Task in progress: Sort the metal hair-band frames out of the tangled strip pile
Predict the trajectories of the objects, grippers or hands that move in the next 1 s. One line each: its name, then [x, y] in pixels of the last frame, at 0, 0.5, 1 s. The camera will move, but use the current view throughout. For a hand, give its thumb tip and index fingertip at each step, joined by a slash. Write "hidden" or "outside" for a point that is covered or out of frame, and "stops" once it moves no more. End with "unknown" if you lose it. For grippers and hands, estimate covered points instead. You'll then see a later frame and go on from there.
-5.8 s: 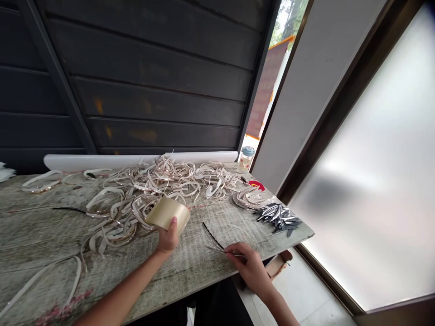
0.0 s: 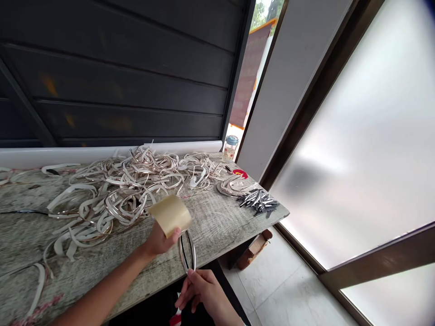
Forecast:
bunch of black and silver strips: [188, 253] [192, 253] [269, 195]
right hand: [190, 263]/[181, 294] [191, 267]/[187, 300] [261, 198]/[251, 205]

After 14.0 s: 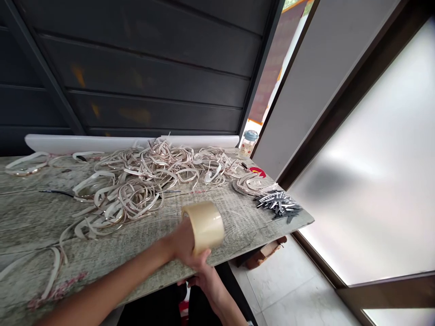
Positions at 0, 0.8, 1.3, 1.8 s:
roll of clear packing tape: [203, 226] [173, 200] [175, 203] [184, 206]
bunch of black and silver strips: hidden [206, 242] [271, 211] hidden
left hand: [209, 250]/[210, 237] [176, 194]/[188, 198] [181, 203]/[177, 201] [185, 212]/[190, 205]
right hand: [193, 257]/[183, 263] [209, 256]/[195, 280] [262, 222]/[249, 238] [249, 201]/[245, 214]

